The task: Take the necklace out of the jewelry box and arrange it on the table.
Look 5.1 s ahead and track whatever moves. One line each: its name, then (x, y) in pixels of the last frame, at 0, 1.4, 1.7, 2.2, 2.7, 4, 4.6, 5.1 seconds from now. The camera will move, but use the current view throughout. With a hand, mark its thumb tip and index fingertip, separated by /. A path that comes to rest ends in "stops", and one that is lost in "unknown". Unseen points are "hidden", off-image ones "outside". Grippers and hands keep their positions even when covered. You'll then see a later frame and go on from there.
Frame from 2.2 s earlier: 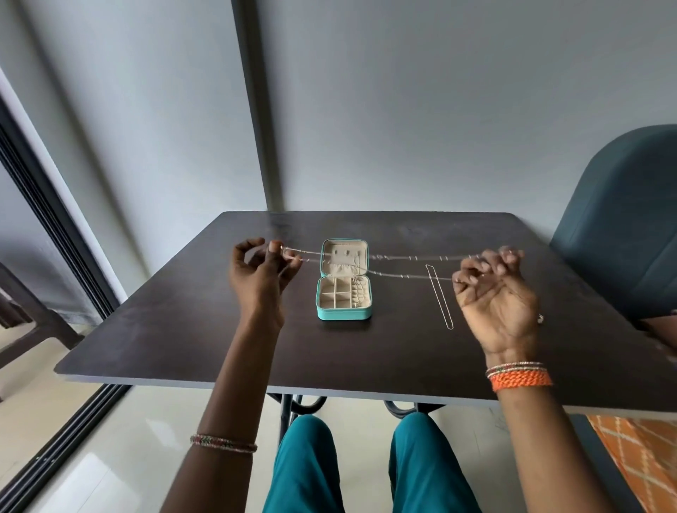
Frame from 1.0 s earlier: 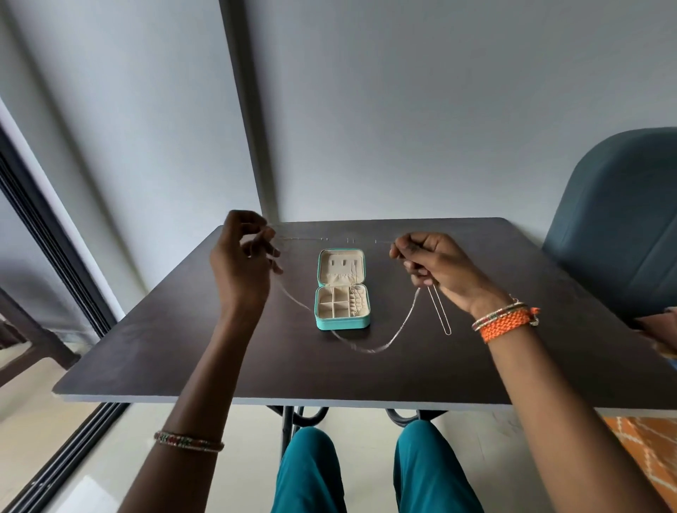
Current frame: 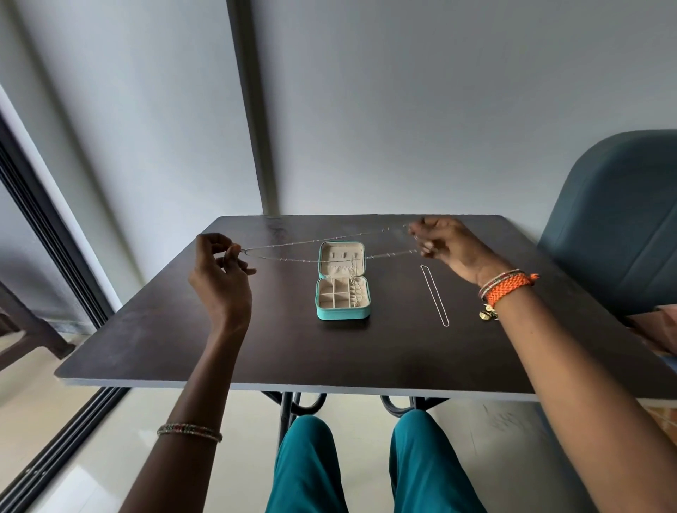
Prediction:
long silver necklace with oval pendant: (330, 250) (355, 265) (365, 273) (405, 281) (402, 290) (403, 295) stops
left hand: (225, 253)/(229, 245) (282, 306)/(285, 300) (298, 311)/(302, 299) (384, 351)/(398, 338) (416, 345)/(418, 348) (420, 337)/(414, 335) (417, 337)/(421, 333) (421, 340)/(421, 340)
right hand: (406, 230)/(408, 235) (431, 226)/(419, 225) (437, 233)/(431, 240) (420, 236)/(415, 236) (400, 248)/(397, 246) stops

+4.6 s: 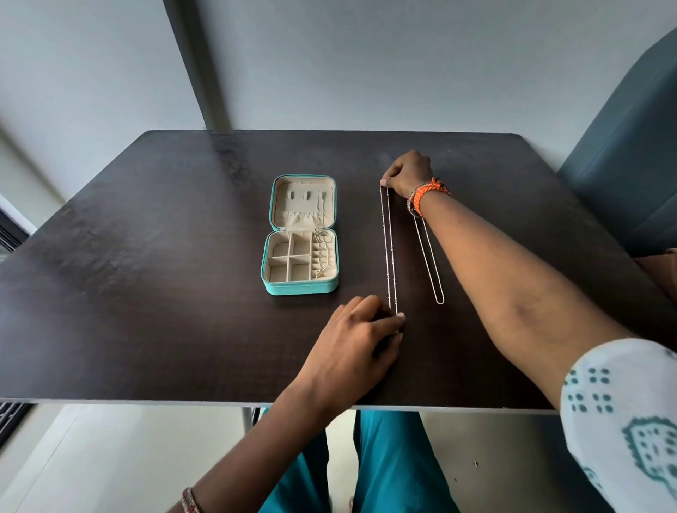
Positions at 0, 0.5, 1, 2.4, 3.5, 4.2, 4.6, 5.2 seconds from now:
short silver necklace with small pendant: (320, 235) (320, 235) (320, 235) (321, 229) (321, 238) (320, 234) (311, 190) (217, 189)
left hand: (400, 329)/(406, 317) (405, 335)/(405, 328) (407, 329)/(404, 328) (271, 262)/(256, 221) (269, 266)/(273, 232) (269, 266)/(273, 233) (265, 268)/(269, 238) (214, 295)/(205, 266)
right hand: (382, 184)/(386, 182) (384, 183)/(388, 182) (385, 179)/(389, 183) (330, 204)/(327, 211) (324, 212)/(334, 201) (326, 200)/(327, 192) (317, 155)/(315, 165) (213, 93)/(211, 98)

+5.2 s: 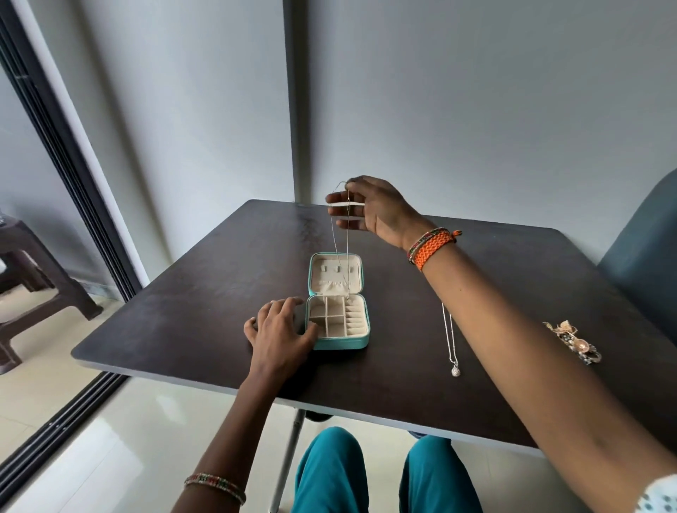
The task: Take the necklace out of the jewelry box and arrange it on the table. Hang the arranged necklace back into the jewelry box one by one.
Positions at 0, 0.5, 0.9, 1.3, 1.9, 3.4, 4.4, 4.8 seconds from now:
short silver necklace with small pendant: (342, 243) (328, 232) (393, 232) (400, 239) (419, 299) (419, 320) stops
plain silver chain: (480, 316) (480, 316) (480, 316) (480, 316) (480, 316) (480, 316) (497, 296) (506, 307)
left hand: (314, 321)/(303, 300) (338, 240)/(333, 224) (386, 285)/(406, 294) (368, 303)/(387, 309) (411, 336)/(415, 359) (446, 266)/(456, 266) (473, 252)/(478, 241) (513, 230)/(529, 234)
right hand: (347, 186)/(349, 189) (330, 163)/(327, 165) (392, 167)/(378, 156) (434, 167)/(423, 167) (425, 261)/(420, 264) (473, 273)/(473, 274) (496, 235)/(500, 254) (540, 217)/(541, 227)

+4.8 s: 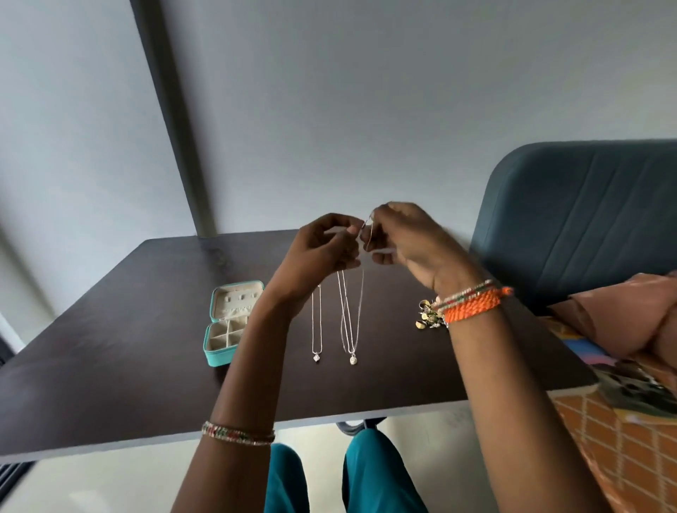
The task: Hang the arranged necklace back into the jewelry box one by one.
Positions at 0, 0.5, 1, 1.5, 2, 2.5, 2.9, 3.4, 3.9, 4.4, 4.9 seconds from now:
plain silver chain: (354, 291) (313, 308) (325, 329) (295, 307) (313, 306) (325, 334) (309, 328) (297, 304) (296, 302) (291, 291) (285, 304)
left hand: (354, 227)/(365, 229) (207, 286)/(231, 273) (294, 317)/(304, 329) (227, 276)/(239, 285) (254, 281)/(263, 266) (282, 278)/(310, 286) (248, 269)/(293, 256) (240, 275)/(279, 251) (241, 276)/(278, 255) (193, 262)/(232, 240) (233, 262)/(247, 242)
right hand: (372, 213)/(370, 222) (366, 288)/(384, 296) (366, 287)/(371, 274) (332, 287)/(332, 305) (351, 273)/(346, 288) (299, 272)/(301, 288) (313, 276)/(306, 290) (321, 297)/(321, 281) (319, 299)/(309, 298) (357, 301)/(348, 307) (308, 319)/(300, 327)

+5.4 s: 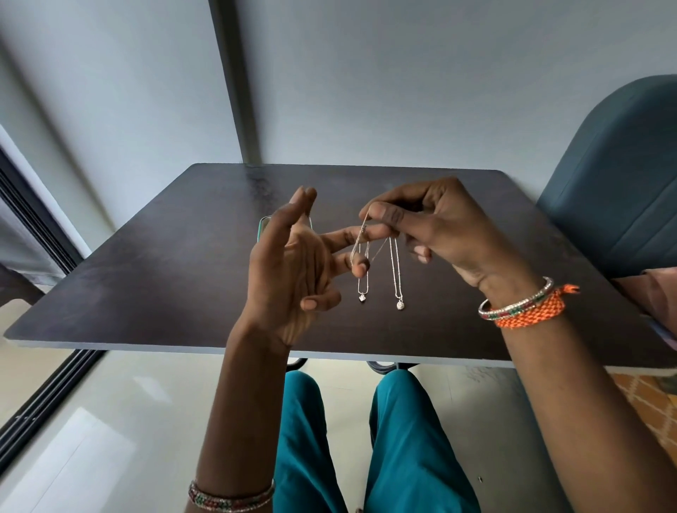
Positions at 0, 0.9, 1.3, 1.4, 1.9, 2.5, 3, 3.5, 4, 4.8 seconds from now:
plain silver chain: (362, 243) (335, 240) (343, 248) (359, 254) (372, 264) (365, 276) (367, 248) (380, 257) (371, 241) (362, 185)
left hand: (303, 193)/(325, 178) (305, 219)/(308, 188) (338, 217)/(329, 196) (355, 224)/(349, 202) (385, 260)/(374, 210) (369, 259)/(377, 239) (366, 224)/(349, 205) (368, 253)/(345, 240) (359, 246)/(346, 242) (274, 195)/(277, 191)
right hand: (374, 208)/(364, 212) (360, 262)/(363, 272) (363, 287)/(353, 280) (372, 268)/(365, 266) (378, 238)/(366, 248) (369, 269)/(363, 273) (376, 269)/(360, 267) (381, 261)/(385, 257) (382, 231)/(384, 230) (363, 165)/(363, 172)

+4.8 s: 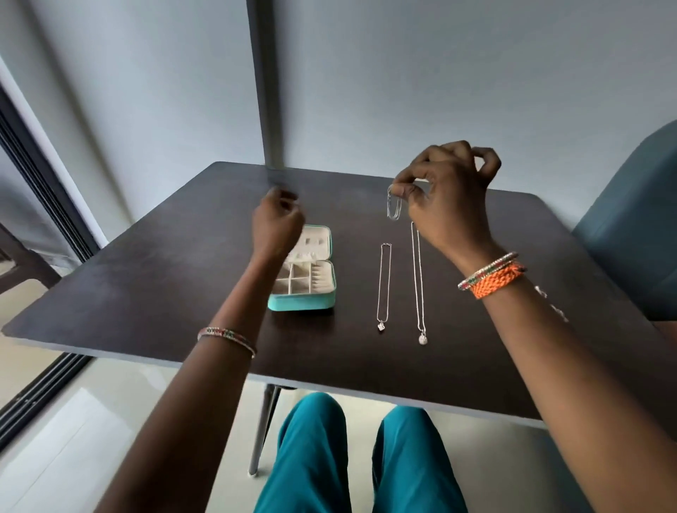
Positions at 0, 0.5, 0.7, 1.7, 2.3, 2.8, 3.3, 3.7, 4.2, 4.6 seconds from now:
plain silver chain: (394, 205) (317, 227) (300, 231) (258, 224) (251, 230) (271, 230) (274, 231) (264, 234) stops
teal jewelry box: (304, 270) (304, 270) (292, 266) (267, 273) (259, 276) (266, 274) (273, 274) (277, 272) (280, 266) (275, 264)
left hand: (296, 204)/(299, 201) (284, 221)/(281, 243) (281, 214)/(281, 234) (273, 215)/(275, 226) (273, 217)/(273, 227) (273, 217)/(274, 225) (280, 215)/(280, 222) (275, 213)/(273, 224) (277, 217)/(273, 217) (266, 209)/(266, 219)
right hand: (397, 184)/(396, 191) (320, 217)/(321, 216) (308, 221)/(310, 220) (290, 212)/(292, 213) (288, 216)/(294, 210) (286, 216)/(308, 177) (293, 219)/(302, 200) (308, 220)/(310, 220) (293, 231)/(300, 234) (309, 228)/(309, 231)

